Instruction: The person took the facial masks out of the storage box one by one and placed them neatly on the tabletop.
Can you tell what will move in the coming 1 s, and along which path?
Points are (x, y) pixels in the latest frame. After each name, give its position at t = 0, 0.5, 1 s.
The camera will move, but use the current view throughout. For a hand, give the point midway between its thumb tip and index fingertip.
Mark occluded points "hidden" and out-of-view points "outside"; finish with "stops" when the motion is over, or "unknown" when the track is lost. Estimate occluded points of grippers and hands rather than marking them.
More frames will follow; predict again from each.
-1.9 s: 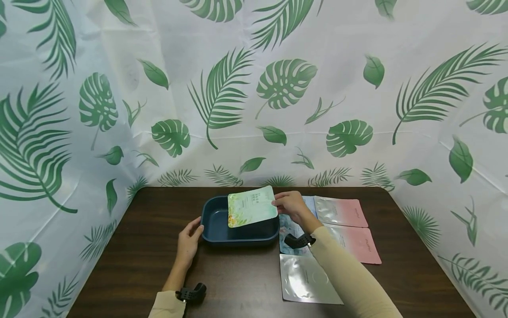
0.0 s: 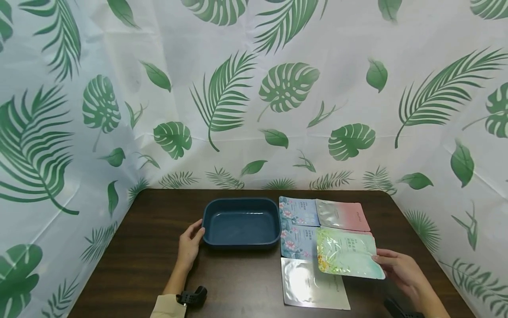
light green facial mask packet: (348, 254) (356, 270) (363, 286)

